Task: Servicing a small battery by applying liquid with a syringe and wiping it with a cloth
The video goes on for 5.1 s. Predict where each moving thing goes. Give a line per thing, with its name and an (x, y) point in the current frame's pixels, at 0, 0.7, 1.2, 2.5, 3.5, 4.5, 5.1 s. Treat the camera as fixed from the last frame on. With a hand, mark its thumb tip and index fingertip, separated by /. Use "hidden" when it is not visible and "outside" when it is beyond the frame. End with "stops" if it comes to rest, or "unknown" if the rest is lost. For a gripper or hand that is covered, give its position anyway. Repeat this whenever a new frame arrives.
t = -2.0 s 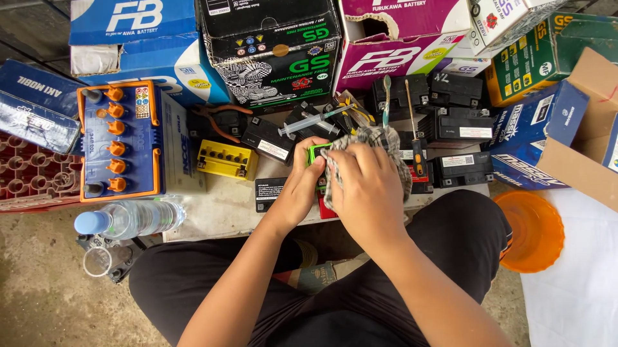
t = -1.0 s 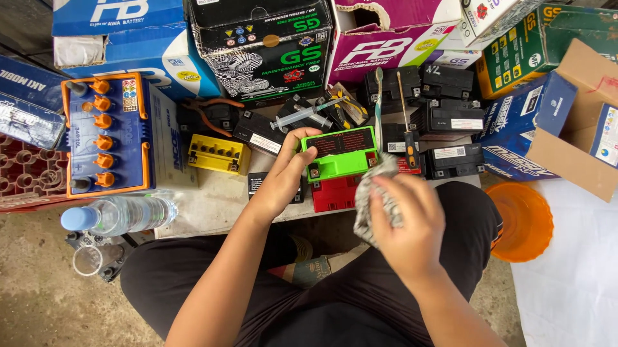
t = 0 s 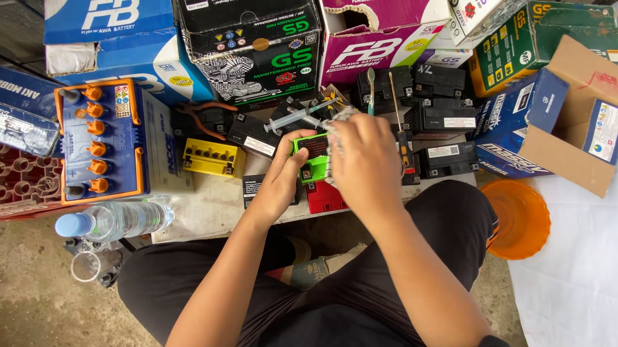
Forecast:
checkered cloth rag: (346, 143) (354, 155) (351, 164) (297, 177) (298, 183) stops
left hand: (303, 151)/(315, 134) (305, 152)/(315, 125) (305, 151)/(315, 128) (283, 163)/(282, 139) (289, 167)/(292, 149) (289, 167)/(289, 155) (289, 162)/(289, 152)
right hand: (336, 141)/(334, 126) (322, 164)/(311, 149) (333, 156)/(334, 145) (308, 130)/(312, 107) (314, 125)/(313, 102) (314, 127)/(313, 105) (317, 122)/(316, 105)

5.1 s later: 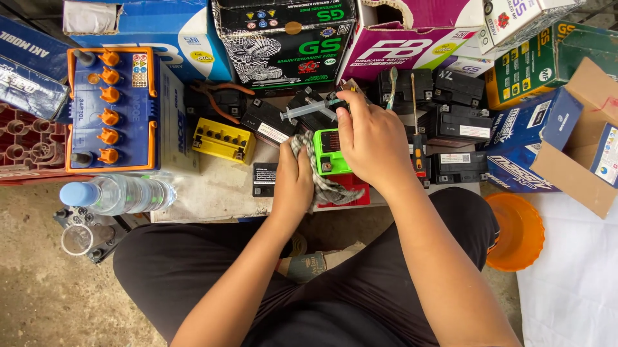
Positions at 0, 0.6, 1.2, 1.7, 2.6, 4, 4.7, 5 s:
checkered cloth rag: (315, 172) (313, 169) (315, 166) (315, 157) (313, 181) (314, 167) (312, 161) (312, 171)
left hand: (304, 151)/(303, 141) (304, 149)/(303, 138) (304, 142)/(304, 133) (303, 130)/(304, 120) (306, 167)/(307, 156) (304, 145)/(303, 135) (303, 136)/(303, 127) (304, 146)/(302, 140)

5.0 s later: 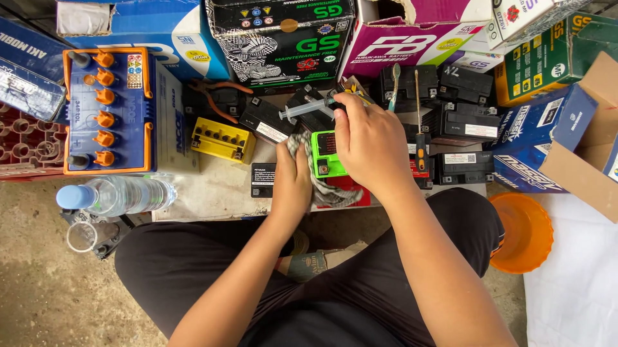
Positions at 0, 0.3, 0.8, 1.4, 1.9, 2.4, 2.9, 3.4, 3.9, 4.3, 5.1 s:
small green battery: (345, 153) (345, 152) (348, 151) (354, 152) (352, 152) (354, 147) (360, 148) (355, 145) stops
checkered cloth rag: (312, 173) (313, 174) (313, 183) (314, 177) (315, 165) (324, 147) (341, 141) (356, 141) (336, 156) (334, 131) (340, 164)
left hand: (303, 149)/(302, 141) (305, 159)/(304, 148) (304, 168)/(305, 157) (304, 152)/(305, 143) (303, 139)/(304, 131) (327, 138)/(324, 116) (360, 139)/(366, 122) (410, 142)/(396, 127) (374, 148)/(371, 137) (361, 133)/(357, 123) (373, 165)/(373, 158)
right hand: (337, 115)/(338, 99) (336, 114)/(337, 99) (353, 104)/(349, 84) (421, 104)/(368, 95) (420, 140)/(373, 119) (418, 140)/(378, 125) (422, 143)/(381, 124) (411, 143)/(377, 131) (416, 146)/(375, 127) (415, 144)/(378, 123) (414, 145)/(373, 126)

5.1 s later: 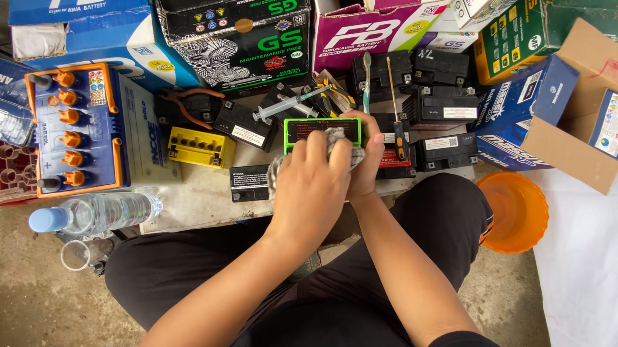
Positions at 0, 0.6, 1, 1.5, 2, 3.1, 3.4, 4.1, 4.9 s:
checkered cloth rag: (307, 161) (293, 176) (299, 172) (288, 190) (301, 173) (285, 162) (289, 177) (286, 161) (298, 223)
left hand: (341, 159)/(339, 152) (307, 197)/(311, 169) (306, 189)/(307, 150) (293, 214)/(293, 169) (310, 197)/(307, 153) (286, 144)/(277, 130) (271, 153)/(273, 140) (266, 129)/(269, 120) (289, 209)/(290, 193)
right hand: (384, 135)/(343, 119) (376, 131)/(344, 118) (373, 132)/(344, 119) (368, 136)/(342, 118) (369, 132)/(344, 120) (367, 132)/(341, 118) (367, 132)/(341, 118) (368, 131)/(342, 116) (357, 212)/(368, 163)

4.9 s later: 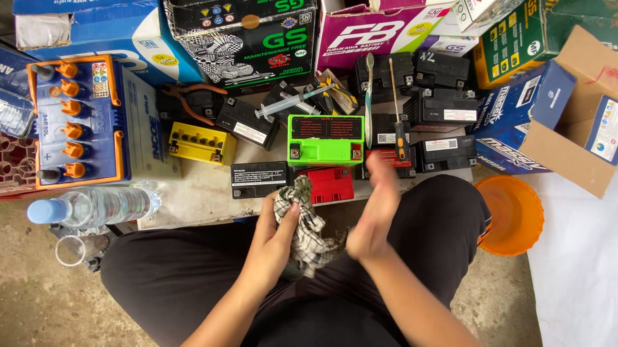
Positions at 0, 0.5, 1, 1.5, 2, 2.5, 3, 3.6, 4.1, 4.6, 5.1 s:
small green battery: (326, 140) (326, 140) (334, 140) (362, 128) (337, 138) (332, 137) (332, 140) (332, 144) (334, 143) (343, 141) (341, 140)
checkered cloth rag: (304, 224) (398, 196) (400, 180) (401, 181) (412, 171) (320, 146) (318, 148) (335, 135) (318, 138) (309, 135) (311, 124)
left hand: (296, 210)/(297, 193) (366, 231)/(356, 174) (347, 173)/(353, 108) (375, 165)/(342, 94) (347, 171)/(310, 122) (339, 173)/(309, 127) (339, 174)/(308, 131) (338, 172)/(309, 134) (337, 175)/(311, 131) (338, 174)/(312, 133) (332, 169)/(315, 130)
right hand: (367, 213)/(378, 165) (387, 205)/(424, 181) (393, 177)/(421, 163) (394, 174)/(423, 161) (402, 171)/(439, 147) (318, 162)/(307, 117) (320, 166)/(310, 122) (332, 153)/(326, 108) (321, 159)/(307, 110) (305, 156)/(291, 114) (305, 142)/(291, 99)

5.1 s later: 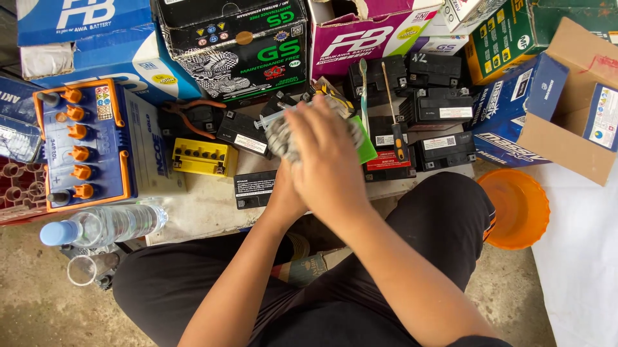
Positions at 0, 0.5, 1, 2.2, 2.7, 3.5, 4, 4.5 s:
checkered cloth rag: (307, 134) (347, 106) (352, 137) (304, 152) (308, 108) (298, 120) (349, 111) (301, 147)
right hand: (303, 152)/(286, 112) (348, 128)/(343, 83) (354, 159)/(354, 108) (311, 170)/(291, 131) (310, 129)/(302, 83) (298, 142)/(285, 95) (350, 139)/(354, 90) (317, 178)/(302, 132)

